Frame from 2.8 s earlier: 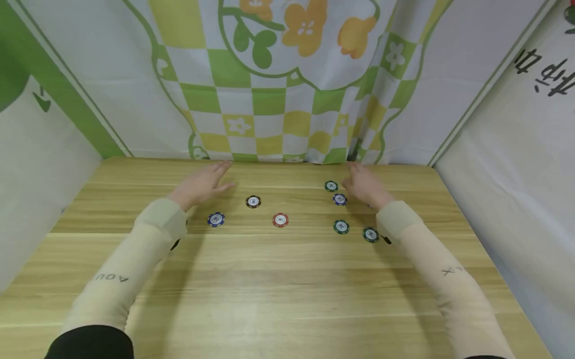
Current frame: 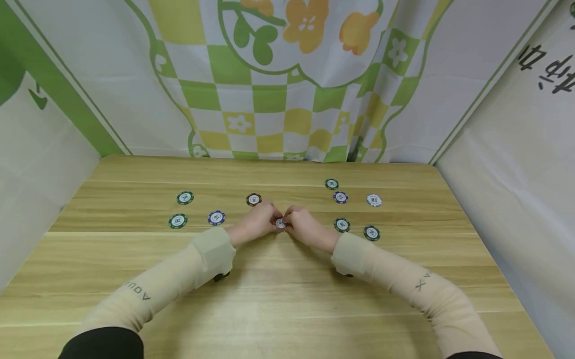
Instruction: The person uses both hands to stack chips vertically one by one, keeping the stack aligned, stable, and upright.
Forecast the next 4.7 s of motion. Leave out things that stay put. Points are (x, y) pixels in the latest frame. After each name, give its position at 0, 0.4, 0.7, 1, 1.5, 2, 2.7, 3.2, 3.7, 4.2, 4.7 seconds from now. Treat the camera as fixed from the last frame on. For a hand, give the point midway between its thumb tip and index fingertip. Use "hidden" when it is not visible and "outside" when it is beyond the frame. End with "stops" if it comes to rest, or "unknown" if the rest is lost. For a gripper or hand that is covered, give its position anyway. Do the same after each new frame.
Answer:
red poker chip: (280, 223) (282, 232) (284, 241) (287, 248) (288, 257) stops
green poker chip: (342, 225) (342, 225) (342, 225) (342, 225) (342, 225) (342, 225) (342, 225) (342, 225) (341, 226) (343, 231) (345, 241)
left hand: (275, 226) (277, 234) (278, 242) (279, 249) (283, 257) stops
right hand: (274, 225) (276, 233) (278, 242) (280, 248) (283, 257) (287, 258) (320, 235) (332, 225) (332, 224) (330, 229) (332, 235)

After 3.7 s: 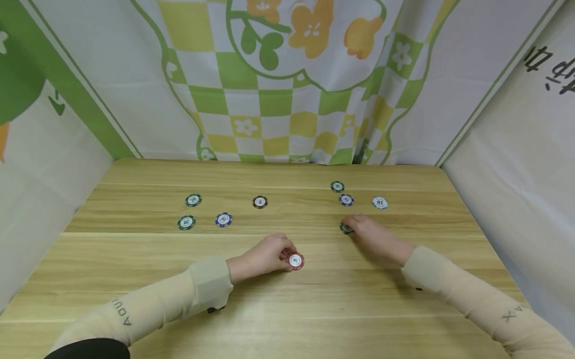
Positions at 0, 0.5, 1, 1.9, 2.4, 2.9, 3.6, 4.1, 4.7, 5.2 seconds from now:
green poker chip: (347, 227) (348, 232) (350, 242) (324, 255) (311, 257) (302, 257) (298, 259) stops
right hand: (337, 226) (335, 230) (337, 236) (318, 247) (308, 249) (301, 251) (297, 253) (295, 254) (298, 251) (317, 250)

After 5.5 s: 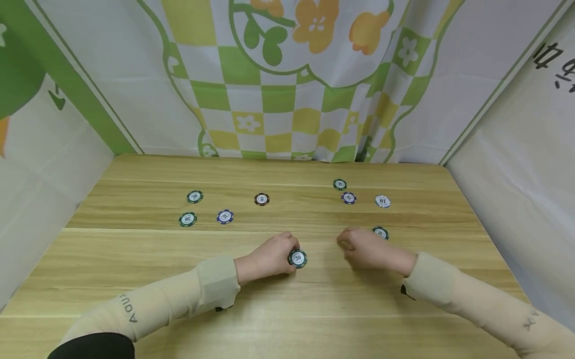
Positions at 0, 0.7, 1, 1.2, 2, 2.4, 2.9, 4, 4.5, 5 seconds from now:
green poker chip: (380, 233) (380, 233) (379, 232) (380, 232) (377, 239) (372, 245) (359, 250) (322, 251) (309, 254) (304, 256)
right hand: (332, 245) (357, 232) (362, 231) (365, 231) (364, 234) (361, 237) (350, 241) (318, 243) (306, 247) (301, 250)

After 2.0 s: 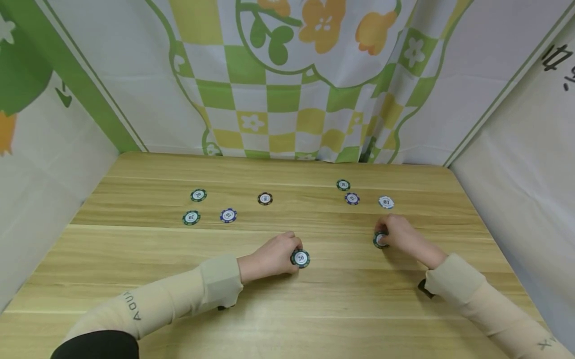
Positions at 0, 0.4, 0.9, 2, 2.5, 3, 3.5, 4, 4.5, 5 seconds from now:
green poker chip: (381, 240) (376, 246) (363, 251) (326, 251) (312, 254) (307, 256) (303, 257) stops
right hand: (367, 235) (365, 238) (354, 242) (322, 243) (309, 247) (304, 250) (300, 251) (297, 252) (306, 241) (324, 227)

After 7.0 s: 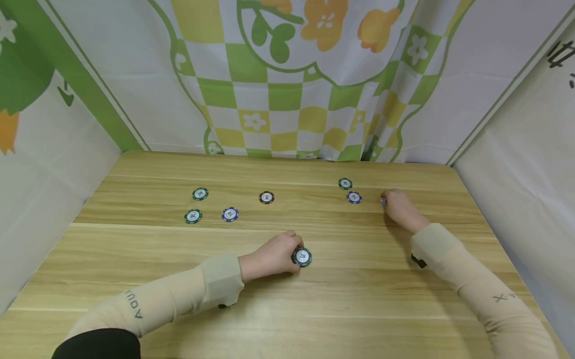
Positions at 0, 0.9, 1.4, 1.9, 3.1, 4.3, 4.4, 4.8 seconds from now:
white poker chip: (385, 201) (385, 212) (383, 219) (367, 229) (332, 242) (308, 253) (307, 253) (304, 256)
right hand: (374, 198) (372, 208) (369, 213) (356, 221) (325, 234) (304, 246) stops

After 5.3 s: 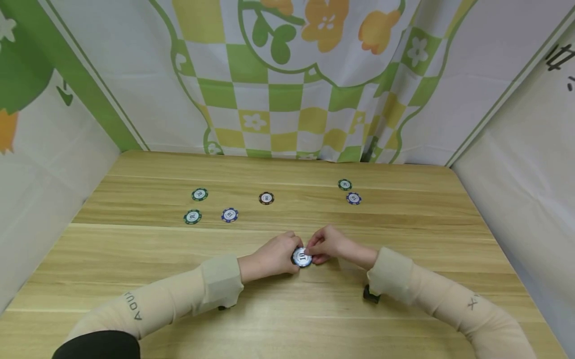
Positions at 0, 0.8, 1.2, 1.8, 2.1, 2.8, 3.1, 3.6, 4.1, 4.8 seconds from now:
blue poker chip: (354, 198) (354, 198) (354, 198) hidden hidden hidden (356, 208) (355, 221) (342, 233) (321, 244)
right hand: (299, 250) (313, 224) (319, 215) (330, 201) (334, 197) (345, 201) (344, 207) (341, 213) (332, 225) (313, 236)

